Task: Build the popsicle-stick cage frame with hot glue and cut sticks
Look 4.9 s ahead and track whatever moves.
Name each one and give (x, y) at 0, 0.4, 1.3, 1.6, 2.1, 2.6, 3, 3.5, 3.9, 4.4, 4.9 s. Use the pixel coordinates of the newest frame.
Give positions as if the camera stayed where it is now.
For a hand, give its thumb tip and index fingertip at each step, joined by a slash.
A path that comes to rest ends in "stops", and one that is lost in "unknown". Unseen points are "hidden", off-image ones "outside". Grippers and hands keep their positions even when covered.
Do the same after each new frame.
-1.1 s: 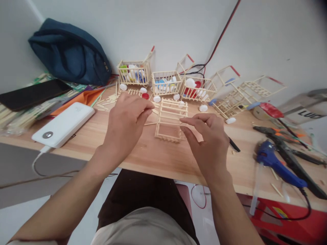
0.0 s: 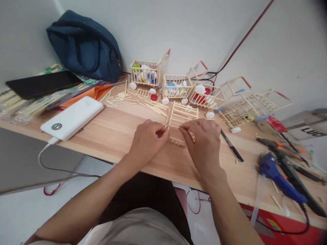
blue hot glue gun: (276, 175) (276, 175) (276, 175) (276, 175) (276, 175) (276, 175) (276, 175) (278, 170) outside outside outside
short wooden stick: (176, 127) (176, 127) (182, 125) (182, 124) (180, 127) stops
short wooden stick: (159, 125) (159, 125) (159, 125) (159, 125) (159, 125) (154, 124) (135, 121) (136, 126) (133, 127) (203, 182) (206, 186)
left hand: (167, 132)/(165, 139) (167, 131)/(164, 141) (175, 141)/(181, 127) (175, 140)/(180, 129) (158, 118)/(163, 112) (143, 124)/(149, 127) (137, 123)/(138, 124) (137, 131)/(136, 128) (137, 129)/(134, 125) (217, 186)/(204, 181) (219, 192)/(209, 189)
right hand: (182, 128)/(182, 130) (182, 127)/(183, 130) (194, 142)/(192, 130) (192, 142)/(191, 130) (199, 142)/(199, 129) (256, 164)/(255, 149) (293, 187)/(300, 178) (276, 177)/(275, 166) outside/(326, 183) outside/(271, 220) outside/(249, 231)

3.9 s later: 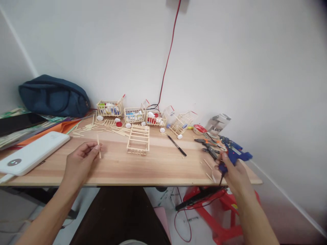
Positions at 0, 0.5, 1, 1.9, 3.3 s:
blue hot glue gun: (234, 152) (198, 172) (179, 174) stops
short wooden stick: (99, 146) (143, 165) (146, 168) stops
left hand: (102, 147)/(100, 146) (147, 162)/(146, 166) (149, 165)/(150, 171) (150, 167)/(149, 174) (149, 168)/(151, 174)
right hand: (222, 153)/(217, 154) (189, 177)/(183, 176) (178, 179)/(174, 188) (176, 179)/(176, 191) (175, 181)/(178, 193)

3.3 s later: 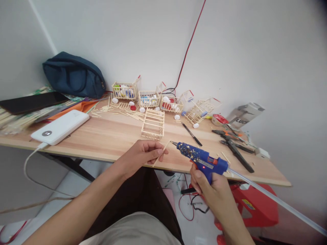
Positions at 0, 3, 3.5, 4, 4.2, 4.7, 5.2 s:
blue hot glue gun: (204, 161) (213, 163) (227, 146) (219, 145) (220, 145) (215, 142) (215, 142)
short wooden stick: (161, 153) (150, 127) (156, 125) (159, 128) stops
left hand: (166, 151)/(166, 157) (155, 125)/(153, 128) (153, 121)/(154, 126) (156, 126)/(154, 131) stops
right hand: (192, 168)/(194, 179) (201, 169)/(199, 165) (227, 148)/(227, 145) (220, 147)/(220, 143) (220, 149)/(221, 142) (203, 136)/(202, 129) (169, 141)/(168, 131)

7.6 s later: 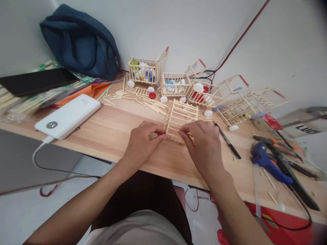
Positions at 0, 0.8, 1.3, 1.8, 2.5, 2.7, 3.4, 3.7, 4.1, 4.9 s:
short wooden stick: (174, 130) (182, 131) (182, 130) (182, 130) (180, 131) (180, 131) (175, 131) stops
left hand: (166, 135)/(166, 134) (170, 147)/(182, 136) (172, 149)/(182, 136) (170, 147)/(182, 134) (162, 138)/(166, 128) (158, 135)/(162, 123) (165, 136)/(167, 130) stops
right hand: (181, 131)/(182, 134) (198, 150)/(195, 136) (194, 148)/(192, 134) (191, 149)/(192, 133) (188, 156)/(197, 137) (193, 153)/(202, 136) (179, 132)/(182, 133) stops

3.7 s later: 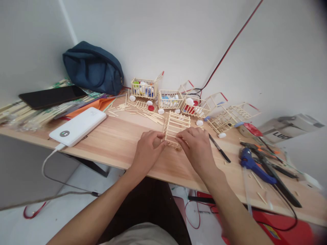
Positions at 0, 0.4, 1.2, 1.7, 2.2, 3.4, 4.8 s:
left hand: (165, 142)/(166, 137) (165, 141)/(165, 135) (166, 141)/(164, 135) (167, 144)/(172, 137) (164, 144)/(173, 138) (166, 144)/(173, 139) (162, 145)/(171, 136)
right hand: (176, 138)/(177, 139) (176, 137)/(178, 140) (177, 137)/(178, 140) (176, 137)/(179, 141) (197, 140)/(194, 133) (181, 152)/(180, 139) (173, 154)/(173, 139)

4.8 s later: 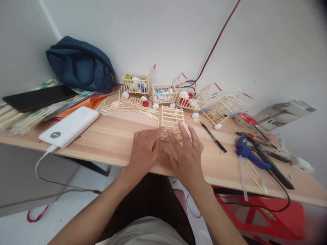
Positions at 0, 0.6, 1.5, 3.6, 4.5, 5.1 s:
short wooden stick: hidden hidden hidden (117, 88) (152, 170) (187, 206)
left hand: (157, 140)/(166, 130) (156, 138)/(163, 127) (161, 141)/(165, 127) (118, 91)/(116, 93) (154, 168)/(157, 176) (194, 200)/(189, 214)
right hand: (168, 148)/(168, 133) (168, 148)/(169, 132) (170, 143)/(174, 122) (213, 123)/(202, 115) (160, 148)/(159, 155) (200, 175)/(193, 184)

